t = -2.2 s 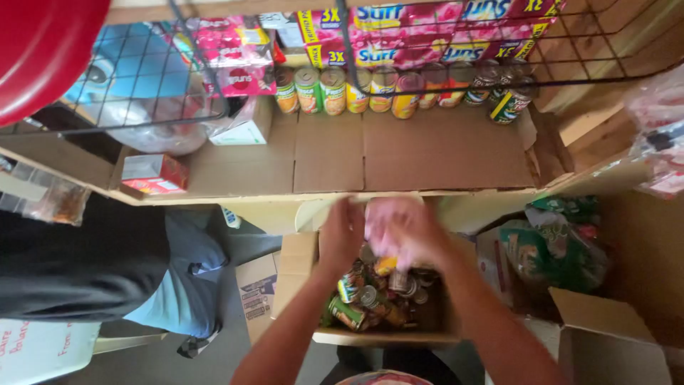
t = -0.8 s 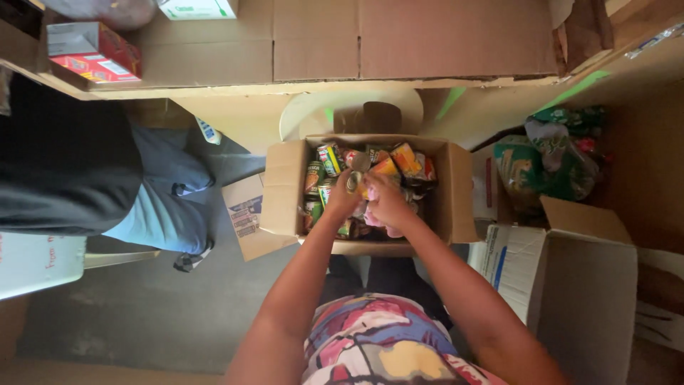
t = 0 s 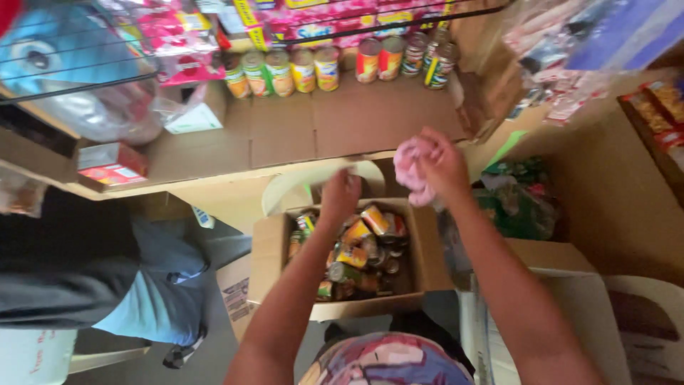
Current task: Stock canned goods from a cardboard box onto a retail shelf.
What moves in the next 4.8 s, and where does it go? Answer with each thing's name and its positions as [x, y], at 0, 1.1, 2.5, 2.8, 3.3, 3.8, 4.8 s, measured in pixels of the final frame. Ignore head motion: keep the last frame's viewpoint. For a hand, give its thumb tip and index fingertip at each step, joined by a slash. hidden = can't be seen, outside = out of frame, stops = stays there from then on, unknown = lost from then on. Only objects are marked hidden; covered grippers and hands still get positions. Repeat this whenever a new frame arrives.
pink cloth: [413, 169] [415, 193] [385, 128] [374, 81] [376, 94] [381, 245] [395, 76]
dark can with yellow stripe: [440, 66] [394, 174] hidden hidden hidden hidden hidden
red and yellow can: [368, 61] [368, 61] [368, 61] [365, 35] [363, 61] [354, 230] hidden
left hand: [356, 177]/[351, 171] [390, 158]/[382, 152] [331, 115]/[334, 117] [357, 50]/[357, 41] [362, 54]/[345, 48] [367, 228]/[349, 215] [364, 75]/[368, 71]
right hand: [420, 155]/[424, 131] [414, 187]/[407, 163] [385, 109]/[376, 105] [369, 68]/[367, 44] [374, 88]/[374, 57] [373, 232]/[365, 223] [402, 72]/[400, 53]

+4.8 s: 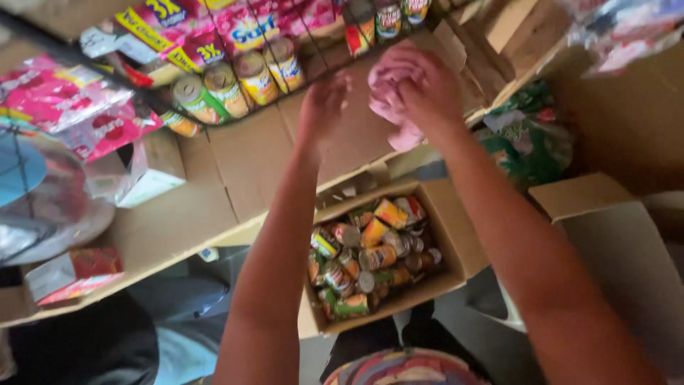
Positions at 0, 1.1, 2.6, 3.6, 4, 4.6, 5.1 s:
pink cloth: [393, 94] [425, 281] [393, 108] [408, 212] [400, 76] [406, 87] [419, 281]
red and yellow can: [359, 28] [392, 263] hidden hidden hidden hidden hidden
dark green can: [388, 17] hidden [369, 63] hidden hidden hidden hidden
dark green can: [416, 9] [416, 9] [416, 9] [416, 9] [401, 26] [390, 25] [395, 266]
left hand: [343, 83]/[346, 74] [406, 269]/[384, 254] [377, 78]/[354, 61] [381, 214]/[377, 199] [386, 44]/[383, 21] [405, 56]/[372, 5] [404, 263]/[383, 245]
right hand: [402, 85]/[392, 61] [407, 262]/[399, 256] [391, 92]/[390, 56] [411, 201]/[403, 189] [388, 54]/[407, 7] [404, 72]/[409, 32] [416, 270]/[407, 258]

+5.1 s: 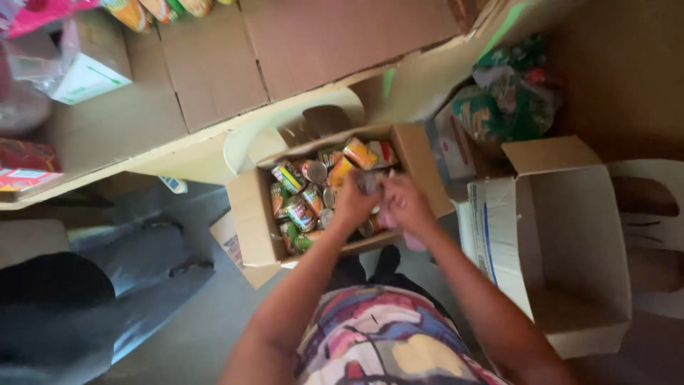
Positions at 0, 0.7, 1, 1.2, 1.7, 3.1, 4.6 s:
pink cloth: [393, 209] [394, 225] [376, 163] outside outside outside [354, 143]
left hand: [380, 191]/[361, 172] [386, 223]/[378, 206] [347, 174]/[338, 159] [229, 15]/outside outside outside [295, 142]/[293, 128]
right hand: [392, 198]/[383, 184] [391, 220]/[385, 219] [369, 144]/[358, 145] outside outside outside [344, 120]/[341, 125]

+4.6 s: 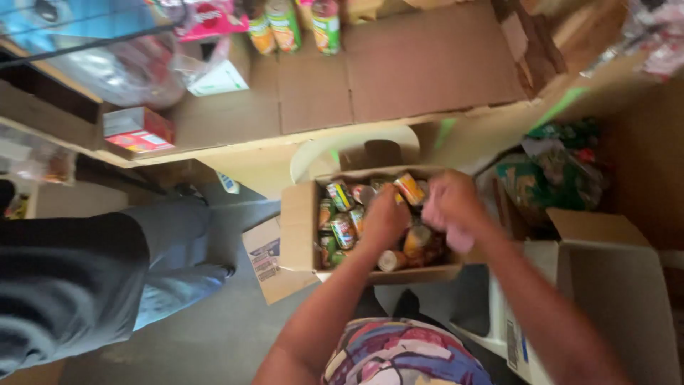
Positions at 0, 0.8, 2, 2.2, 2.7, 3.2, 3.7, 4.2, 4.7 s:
pink cloth: [442, 214] [354, 70] [354, 92] [296, 46] [334, 97] [435, 271] [396, 182] [275, 66] [334, 142]
green and tan can: [326, 27] [340, 61] hidden hidden hidden hidden hidden hidden hidden
bright green can: [284, 25] [284, 25] [284, 25] [284, 25] [321, 83] [411, 244] hidden hidden hidden
orange and green can: [261, 32] [261, 32] [261, 32] [261, 32] [261, 32] [261, 32] [261, 32] [257, 51] [319, 139]
left hand: [400, 203]/[400, 191] [333, 52]/[313, 20] [280, 79]/[271, 57] [266, 65]/[252, 37] [311, 87]/[287, 59] [420, 256]/[407, 229] [346, 169]/[340, 159] [252, 55]/[228, 34] [310, 134]/[279, 93]
right hand: [438, 193]/[433, 196] [343, 56]/[339, 20] [349, 70]/[336, 42] [291, 23]/outside [309, 77]/[311, 50] [423, 252]/[413, 234] [392, 164]/[386, 139] [250, 42]/[237, 18] [330, 133]/[320, 98]

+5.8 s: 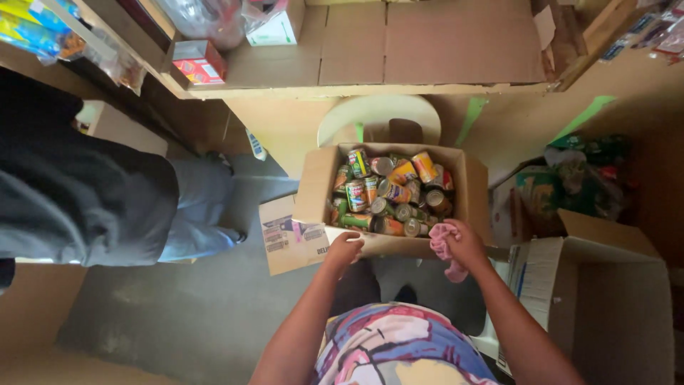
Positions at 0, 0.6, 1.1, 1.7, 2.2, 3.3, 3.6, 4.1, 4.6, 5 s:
pink cloth: [446, 246] [453, 128] [486, 9] outside [330, 7] [316, 39] [263, 46] [237, 50] outside outside
left hand: [364, 240]/[362, 235] [350, 159]/[344, 151] [329, 87]/[330, 53] [333, 79]/[329, 44] [316, 71]/[318, 45] [302, 77]/[293, 55] [236, 91]/[230, 59] [237, 92]/[229, 57] outside outside
right hand: [446, 233]/[445, 218] [462, 117]/[478, 103] [459, 7]/[476, 4] [348, 14]/outside [334, 43]/[319, 11] [288, 32]/[279, 7] [256, 66]/[247, 51] [242, 54]/[236, 35] outside outside

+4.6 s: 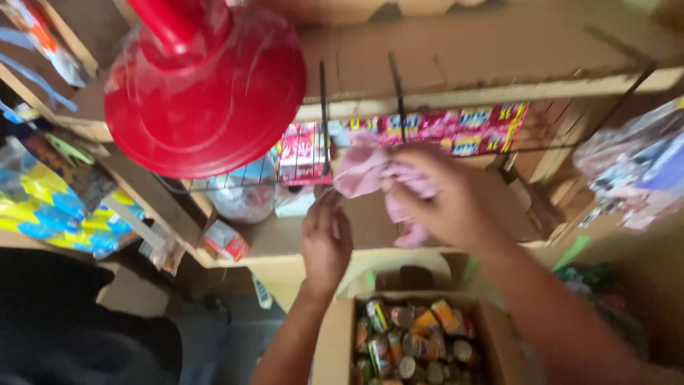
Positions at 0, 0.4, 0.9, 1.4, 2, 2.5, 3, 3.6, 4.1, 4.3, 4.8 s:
pink cloth: [383, 182] [545, 48] [438, 64] [353, 53] [473, 123] [499, 56] [626, 79] [624, 158] [477, 268] [461, 283] [430, 298]
left hand: [339, 210]/[337, 191] [410, 164]/[398, 122] [381, 156]/[384, 110] [376, 147]/[377, 102] [383, 121]/[375, 86] [444, 110]/[433, 81] [445, 111]/[434, 83] [455, 120]/[445, 91] [469, 256]/[466, 236] [449, 297]/[441, 272] [414, 281]/[416, 289]
right hand: [387, 191]/[389, 160] [549, 21]/[584, 5] [400, 53]/[422, 71] [310, 47]/[305, 40] [428, 115]/[410, 116] [486, 71]/[481, 66] [608, 60]/[613, 60] [609, 100]/[615, 106] [495, 239]/[489, 232] [491, 252]/[485, 254] [458, 302]/[461, 292]

